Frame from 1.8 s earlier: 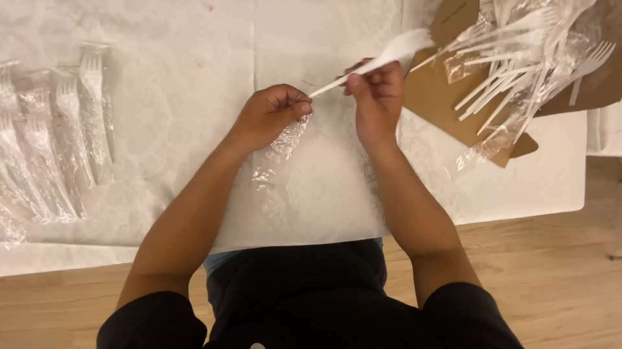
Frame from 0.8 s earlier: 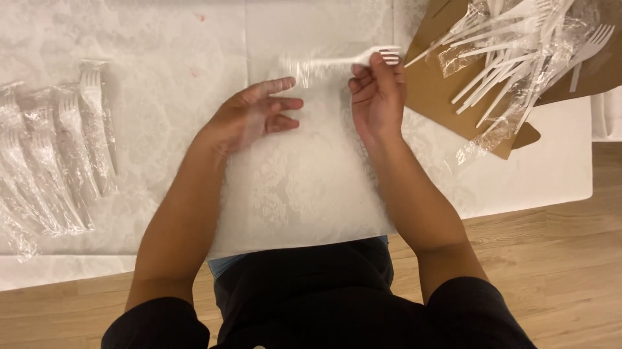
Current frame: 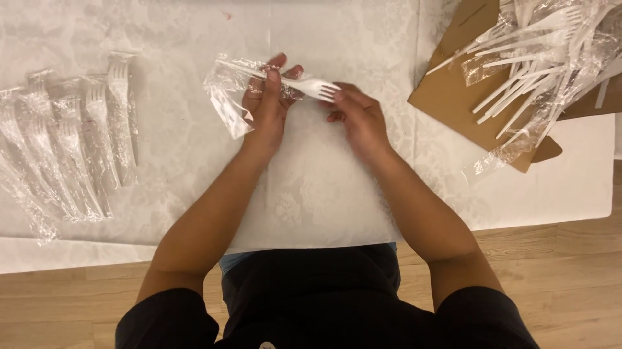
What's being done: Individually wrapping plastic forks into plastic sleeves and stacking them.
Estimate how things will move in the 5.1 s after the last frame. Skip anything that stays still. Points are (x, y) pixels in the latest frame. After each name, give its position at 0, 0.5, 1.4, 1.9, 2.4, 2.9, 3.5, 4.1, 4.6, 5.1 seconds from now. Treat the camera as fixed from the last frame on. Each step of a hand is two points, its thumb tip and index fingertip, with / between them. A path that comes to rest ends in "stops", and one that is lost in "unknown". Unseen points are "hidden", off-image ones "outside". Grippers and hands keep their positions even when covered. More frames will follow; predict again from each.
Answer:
white plastic fork: (282, 80) (276, 86) (284, 92) (280, 98) (268, 103) (271, 115) (323, 122) (312, 111) (317, 135) (294, 128)
clear plastic sleeve: (238, 76) (269, 86) (280, 94) (275, 99) (271, 103) (271, 117) (332, 116) (314, 96) (315, 122) (289, 111)
left hand: (272, 72)/(283, 58) (284, 80)/(297, 66) (296, 87)/(305, 71) (284, 82)/(296, 65) (296, 83)/(313, 70) (306, 88)/(329, 77) (330, 109)/(335, 118) (314, 94)/(315, 89) (315, 97)/(316, 92) (277, 75)/(282, 74)
right hand: (336, 94)/(326, 87) (337, 92)/(329, 85) (334, 94)/(344, 84) (339, 93)/(339, 89) (327, 102)/(328, 92) (318, 106)/(318, 94) (369, 79)/(370, 74) (317, 108)/(324, 88) (318, 107)/(318, 106) (303, 168)/(300, 155)

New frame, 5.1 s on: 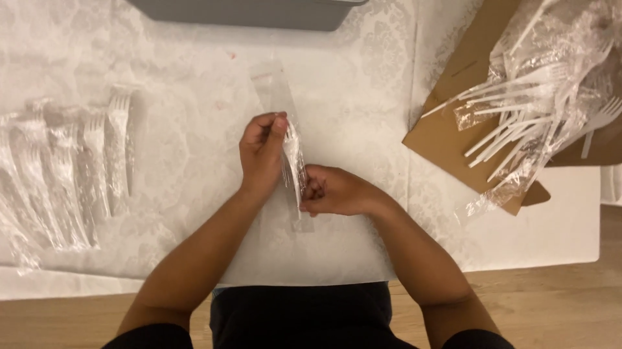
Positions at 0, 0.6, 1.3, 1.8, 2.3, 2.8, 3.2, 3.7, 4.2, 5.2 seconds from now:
white plastic fork: (294, 170) (307, 205) (306, 195) (311, 190) (307, 185) (293, 192) (312, 202) (314, 187) (310, 185) hidden
clear plastic sleeve: (289, 153) (313, 183) (310, 185) (315, 183) (314, 179) (298, 197) (317, 216) (314, 196) (306, 189) (231, 166)
left hand: (279, 119)/(284, 118) (321, 148)/(321, 149) (321, 140)/(323, 146) (328, 149)/(332, 143) (328, 146)/(329, 140) (327, 158)/(327, 156) (326, 148)/(331, 147) (336, 150)/(336, 149) (333, 145)/(333, 146) (217, 163)/(227, 154)
right hand: (300, 208)/(298, 195) (340, 128)/(329, 131) (333, 140)/(328, 130) (328, 140)/(324, 134) (330, 132)/(321, 135) (333, 165)/(327, 155) (341, 159)/(336, 153) (342, 134)/(333, 130) (339, 130)/(332, 141) (402, 93)/(380, 103)

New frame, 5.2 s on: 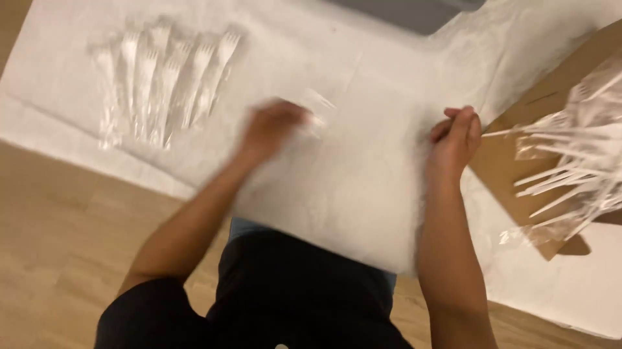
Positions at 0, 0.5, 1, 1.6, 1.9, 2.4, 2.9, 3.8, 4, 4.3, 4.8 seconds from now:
clear plastic sleeve: (311, 114) hidden hidden hidden hidden hidden hidden (161, 99) stops
left hand: (288, 119)/(297, 115) (152, 40)/(139, 50) (210, 108)/(203, 109) (281, 176)/(278, 172) (278, 174)/(276, 169) (276, 172)/(275, 170) (278, 171)/(276, 169) (273, 172)/(273, 169) (287, 175)/(286, 174) (283, 171)/(282, 170) (398, 148)/(404, 122)
right hand: (471, 109)/(447, 113) (419, 127)/(416, 120) (543, 136)/(544, 131) (616, 138)/outside outside outside outside unknown

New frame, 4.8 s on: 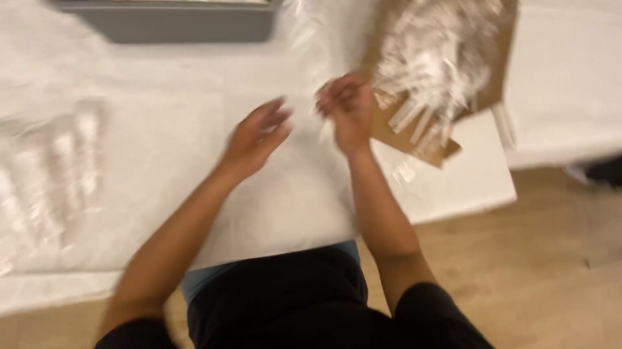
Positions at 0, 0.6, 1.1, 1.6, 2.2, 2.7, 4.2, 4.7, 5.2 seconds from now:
clear plastic sleeve: (311, 53) (227, 98) (264, 136) (238, 129) (200, 125) hidden (198, 123) (230, 93) (217, 113)
left hand: (284, 127)/(280, 105) (196, 56)/(213, 62) (255, 111)/(264, 110) (211, 96)/(225, 102) (149, 86)/(169, 94) (263, 125)/(274, 124) (138, 82)/(165, 79) (207, 110)/(244, 104) (250, 117)/(269, 112)
right hand: (328, 97)/(344, 88) (268, 139)/(266, 142) (261, 139)/(262, 140) (255, 144)/(258, 159) (259, 156)/(275, 166) (263, 141)/(273, 152) (263, 153)/(273, 168) (282, 123)/(273, 102) (262, 143)/(264, 148)

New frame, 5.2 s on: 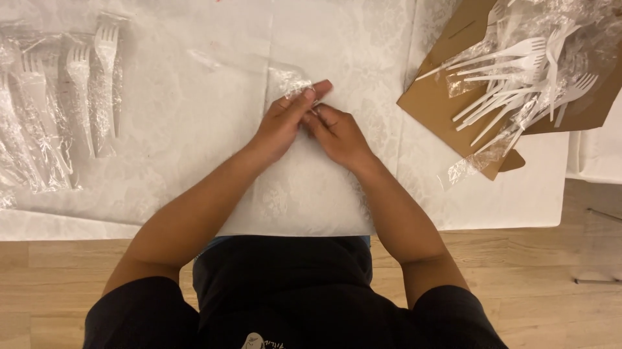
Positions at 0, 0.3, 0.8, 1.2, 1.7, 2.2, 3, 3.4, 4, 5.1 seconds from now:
clear plastic sleeve: (264, 72) (265, 88) (246, 90) (263, 96) (268, 118) (281, 146) (286, 160) (256, 125) (232, 84) (240, 78)
white plastic fork: (552, 70) (552, 70) hidden hidden hidden (387, 62) (321, 109) (329, 84) (288, 86) (273, 81)
left hand: (306, 88)/(324, 82) (232, 39)/(253, 38) (220, 29)/(231, 26) (255, 47)/(262, 42) (256, 51)/(262, 46) (306, 94)/(312, 93) (320, 110)/(327, 115) (297, 82)/(308, 74) (296, 79)/(313, 90) (294, 81)/(306, 67)
right hand: (308, 117)/(308, 122) (304, 131)/(311, 149) (318, 146)/(325, 138) (550, 79)/(572, 66) (590, 119)/(607, 107) (377, 71)/(386, 68) (351, 83)/(355, 79) (371, 78)/(377, 79) (338, 90)/(346, 75) (331, 93)/(335, 84)

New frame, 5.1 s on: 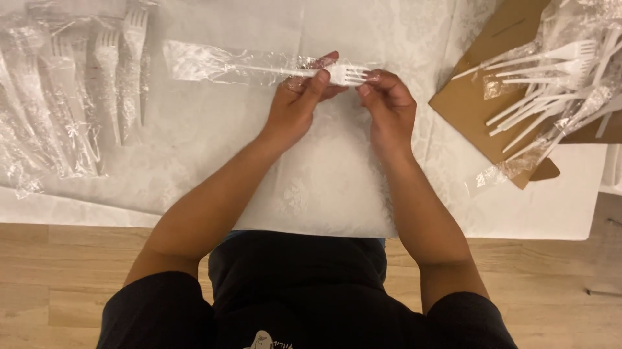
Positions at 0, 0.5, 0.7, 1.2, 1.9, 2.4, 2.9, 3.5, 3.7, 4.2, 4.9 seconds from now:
clear plastic sleeve: (267, 68) (284, 90) (291, 78) (296, 78) (328, 99) (360, 112) (323, 86) (315, 90) (326, 112) (330, 146) (334, 146)
white plastic fork: (301, 73) (296, 88) (301, 78) (289, 79) (325, 99) (341, 135) (323, 118) (322, 110) (324, 139) (326, 153) (330, 155)
left hand: (324, 74)/(336, 58) (339, 84)/(348, 73) (313, 66)/(328, 51) (317, 67)/(336, 57) (340, 102)/(346, 65) (362, 124)/(358, 128) (336, 78)/(341, 83) (297, 49)/(311, 53) (327, 84)/(332, 91) (342, 88)/(346, 102) (344, 104)/(350, 106)
right hand: (361, 87)/(367, 79) (355, 90)/(356, 86) (367, 86)/(369, 79) (349, 97)/(350, 86) (388, 77)/(374, 69) (402, 65)/(389, 66) (310, 137)/(310, 138) (317, 149)/(320, 148) (338, 109)/(340, 86) (362, 97)/(350, 88) (367, 81)/(354, 63)

